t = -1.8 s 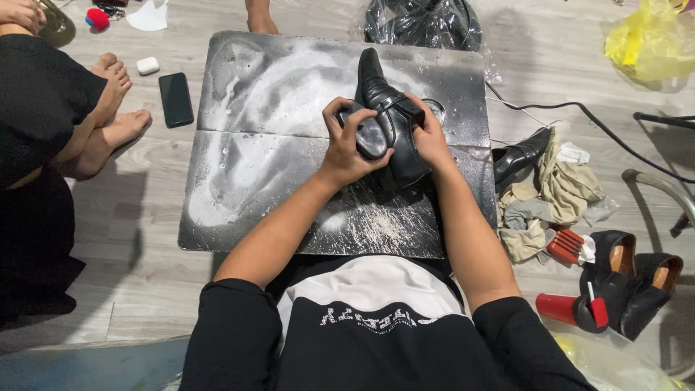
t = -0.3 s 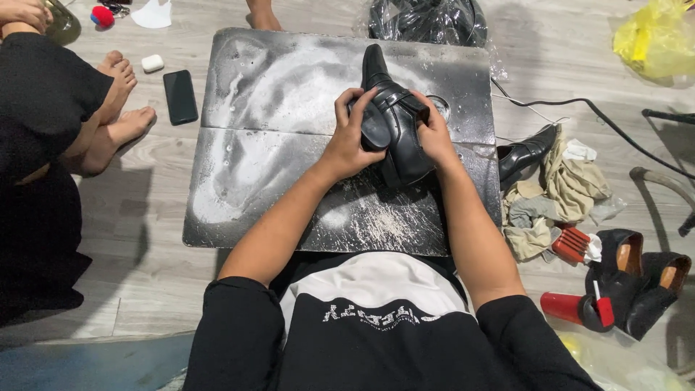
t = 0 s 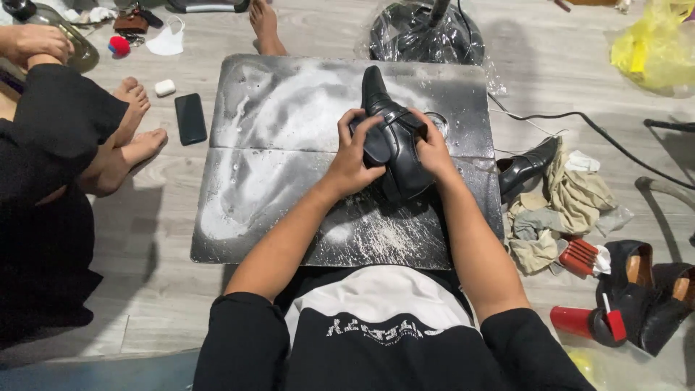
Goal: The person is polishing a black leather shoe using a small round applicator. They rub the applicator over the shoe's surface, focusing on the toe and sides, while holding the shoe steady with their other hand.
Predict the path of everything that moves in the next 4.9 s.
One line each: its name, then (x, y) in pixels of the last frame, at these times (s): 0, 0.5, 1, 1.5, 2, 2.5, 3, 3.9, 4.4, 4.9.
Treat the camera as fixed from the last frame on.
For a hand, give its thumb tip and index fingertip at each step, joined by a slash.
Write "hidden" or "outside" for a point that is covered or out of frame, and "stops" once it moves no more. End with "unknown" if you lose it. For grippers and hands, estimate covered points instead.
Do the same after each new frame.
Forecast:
black oval polish applicator: (372, 141) (375, 141) (373, 142) (375, 143) (377, 144) (378, 145) (374, 144) (367, 134) (386, 153) (380, 146)
left hand: (383, 166)/(382, 117) (382, 161)/(388, 132) (367, 159)/(382, 142) (367, 166)/(382, 139) (394, 167)/(384, 132) (387, 169)/(388, 136) (386, 165)/(382, 130) (401, 160)/(377, 123) (409, 185)/(399, 144) (400, 177)/(387, 134)
right hand: (417, 143)/(407, 112) (417, 142)/(407, 110) (418, 142)/(408, 110) (417, 143)/(408, 110) (417, 144)/(408, 111) (418, 144)/(409, 112) (418, 143)/(407, 113) (412, 148)/(396, 119) stops

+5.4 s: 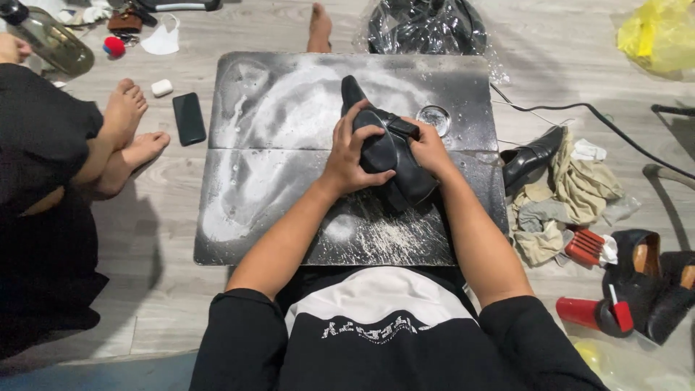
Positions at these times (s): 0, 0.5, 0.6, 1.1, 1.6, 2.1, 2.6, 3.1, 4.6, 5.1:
black oval polish applicator: (375, 142) (374, 141) (376, 135) (393, 150) (399, 162) (377, 138) (367, 126) (374, 132) (374, 132) (363, 124)
left hand: (397, 172)/(383, 128) (398, 168)/(381, 126) (400, 165)/(381, 123) (411, 183)/(403, 130) (413, 195)/(409, 141) (400, 169)/(384, 115) (392, 162)/(377, 104) (390, 162)/(381, 113) (390, 165)/(383, 113) (391, 148)/(365, 100)

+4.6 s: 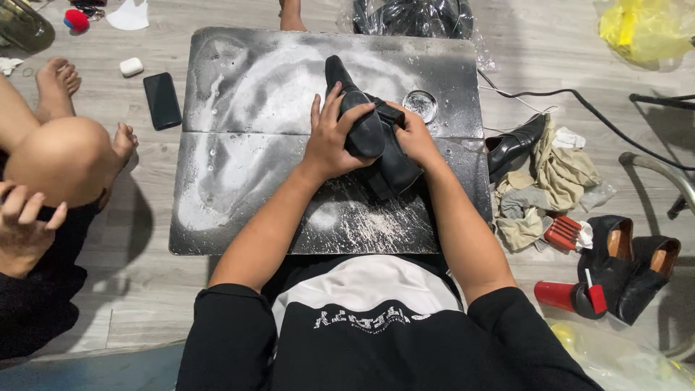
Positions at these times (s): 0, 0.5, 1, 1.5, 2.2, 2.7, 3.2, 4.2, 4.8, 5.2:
black leather dress shoe with strap: (382, 130) (381, 131) (383, 139) (377, 132) (369, 118) (386, 133) (384, 136) (378, 122) stops
black oval polish applicator: (363, 124) (352, 115) (361, 119) (352, 117) (387, 157) (368, 129) (369, 135) (372, 140) (371, 132) (378, 137)
left hand: (379, 158)/(373, 104) (380, 141)/(354, 91) (386, 154)/(366, 103) (381, 157)/(365, 102) (385, 186)/(396, 132) (376, 159)/(374, 107) (383, 168)/(374, 109) (377, 166)/(373, 119) (377, 166)/(374, 115) (384, 169)/(384, 116)

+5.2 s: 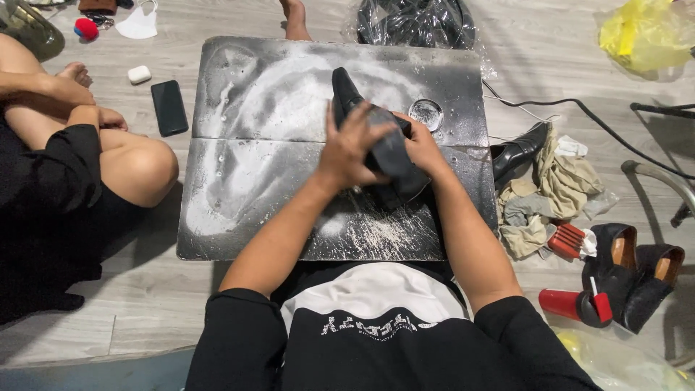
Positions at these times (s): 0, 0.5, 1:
black leather dress shoe with strap: (387, 133) (380, 128) (384, 147)
black oval polish applicator: (388, 142) (394, 158) (363, 122)
left hand: (394, 174)/(395, 122) (396, 185)/(404, 137) (381, 152)/(366, 101)

